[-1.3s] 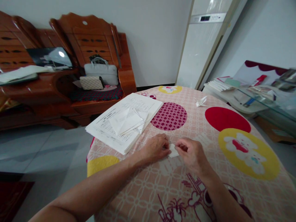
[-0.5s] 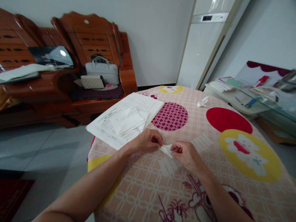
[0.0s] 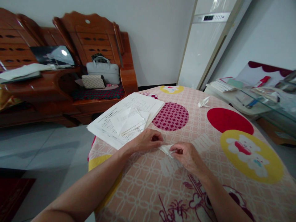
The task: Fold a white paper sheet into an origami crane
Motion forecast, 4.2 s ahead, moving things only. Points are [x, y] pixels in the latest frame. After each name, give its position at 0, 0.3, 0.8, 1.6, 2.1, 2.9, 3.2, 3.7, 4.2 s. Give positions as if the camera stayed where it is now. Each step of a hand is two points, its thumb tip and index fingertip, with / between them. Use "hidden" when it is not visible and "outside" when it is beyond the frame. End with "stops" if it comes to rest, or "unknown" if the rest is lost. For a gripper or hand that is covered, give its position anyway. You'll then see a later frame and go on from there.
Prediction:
folded white origami paper: [167, 150] [168, 150] [169, 150] [170, 150] [172, 153] [177, 151] stops
left hand: [161, 144]/[161, 145] [160, 144]/[160, 147] [161, 146]/[162, 147] [160, 148]/[161, 149] [169, 149]/[173, 150] [172, 156]/[174, 157] [172, 157]/[173, 158] [171, 157]/[173, 158] [168, 158]/[170, 160]
right hand: [173, 154]/[170, 153] [173, 153]/[169, 153] [175, 154]/[169, 153] [175, 154]/[167, 150] [175, 155]/[169, 153] [189, 150]/[189, 151] [188, 152]/[186, 153] [191, 152]/[190, 154] [191, 155]/[190, 156]

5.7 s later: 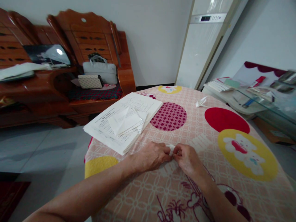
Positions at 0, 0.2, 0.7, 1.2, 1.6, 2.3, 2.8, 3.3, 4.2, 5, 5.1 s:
folded white origami paper: [171, 150] [173, 151] [169, 150] [166, 150] [166, 150] [165, 148] [166, 149] [167, 148] [173, 151] [170, 162] [170, 162]
left hand: [165, 161]/[167, 162] [165, 162]/[165, 163] [164, 158]/[167, 162] [161, 147]/[162, 147] [160, 145]/[162, 147] [159, 147]/[162, 146] [159, 147]/[162, 147] [158, 148]/[162, 147] [156, 148]/[162, 147] [163, 149]/[167, 151] [165, 150]/[167, 152]
right hand: [175, 155]/[174, 156] [182, 156]/[180, 157] [171, 154]/[169, 155] [170, 154]/[168, 156] [172, 155]/[165, 159] [168, 155]/[158, 153] [167, 155]/[158, 152] [167, 156]/[157, 152] [184, 147]/[180, 143] [173, 156]/[174, 156] [172, 157]/[173, 155]

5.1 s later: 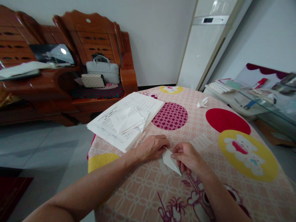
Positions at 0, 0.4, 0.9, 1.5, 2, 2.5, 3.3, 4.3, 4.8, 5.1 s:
folded white origami paper: [171, 161] [172, 164] [170, 163] [171, 164] [171, 166] [171, 167] [171, 166] [171, 166] [171, 163] [169, 163]
left hand: [166, 149]/[168, 150] [166, 161]/[168, 157] [165, 168]/[165, 168] [164, 167]/[173, 163] [164, 168]/[175, 162] [164, 168]/[176, 163] [164, 168]/[175, 162] [165, 167]/[174, 164] [163, 165]/[172, 163] [164, 160]/[167, 145]
right hand: [173, 156]/[174, 154] [173, 156]/[174, 155] [174, 158]/[176, 160] [172, 148]/[171, 152] [168, 147]/[169, 151] [167, 144]/[169, 148] [167, 144]/[169, 148] [172, 147]/[171, 149] [173, 145]/[175, 153] [173, 161]/[174, 161]

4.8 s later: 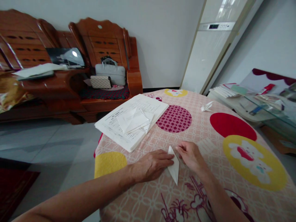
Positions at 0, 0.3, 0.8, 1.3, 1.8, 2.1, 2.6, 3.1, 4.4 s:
folded white origami paper: [174, 165] [172, 165] [175, 157] [179, 151] [178, 153] [178, 154] [176, 155] [178, 153] [175, 161]
left hand: [167, 166]/[176, 165] [168, 162]/[170, 147] [174, 153]/[175, 139] [183, 146]/[179, 136] [183, 145]/[180, 141] [184, 146]/[181, 144] [184, 145]/[177, 146] [183, 142]/[181, 137] [181, 149]/[181, 130]
right hand: [177, 148]/[179, 155] [176, 163]/[177, 163] [179, 154]/[180, 156] [184, 146]/[183, 150] [182, 147]/[183, 151] [182, 147]/[183, 153] [181, 147]/[183, 154] [185, 146]/[182, 146] [183, 149]/[182, 152]

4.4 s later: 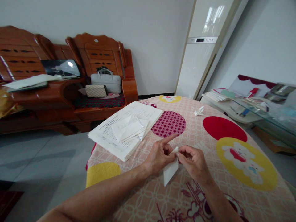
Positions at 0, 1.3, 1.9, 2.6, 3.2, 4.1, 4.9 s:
folded white origami paper: [171, 168] [171, 171] [169, 161] [170, 157] [170, 154] [173, 158] [170, 159]
left hand: [176, 155]/[176, 136] [178, 159]/[176, 135] [174, 148]/[170, 130] [171, 144]/[168, 131] [169, 143]/[167, 132] [161, 154]/[167, 148] [162, 159]/[170, 160]
right hand: [178, 154]/[177, 158] [179, 152]/[180, 160] [174, 153]/[177, 161] [173, 154]/[174, 160] [174, 158]/[177, 164] [185, 155]/[189, 161] [173, 164]/[172, 162]

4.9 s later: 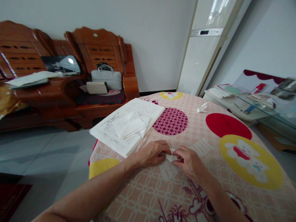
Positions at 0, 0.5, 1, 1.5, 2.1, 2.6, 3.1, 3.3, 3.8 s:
left hand: [164, 156]/[171, 157] [168, 159]/[172, 159] [169, 160]/[170, 158] [168, 160]/[170, 158] [169, 159]/[167, 159] [170, 161]/[167, 161] [168, 157]/[167, 159] stops
right hand: [175, 161]/[173, 159] [177, 161]/[173, 160] [176, 161]/[174, 162] [177, 161]/[175, 162] [176, 161]/[175, 163] [176, 161]/[175, 162] [176, 158]/[174, 164] [177, 157]/[174, 162] [175, 157]/[175, 165]

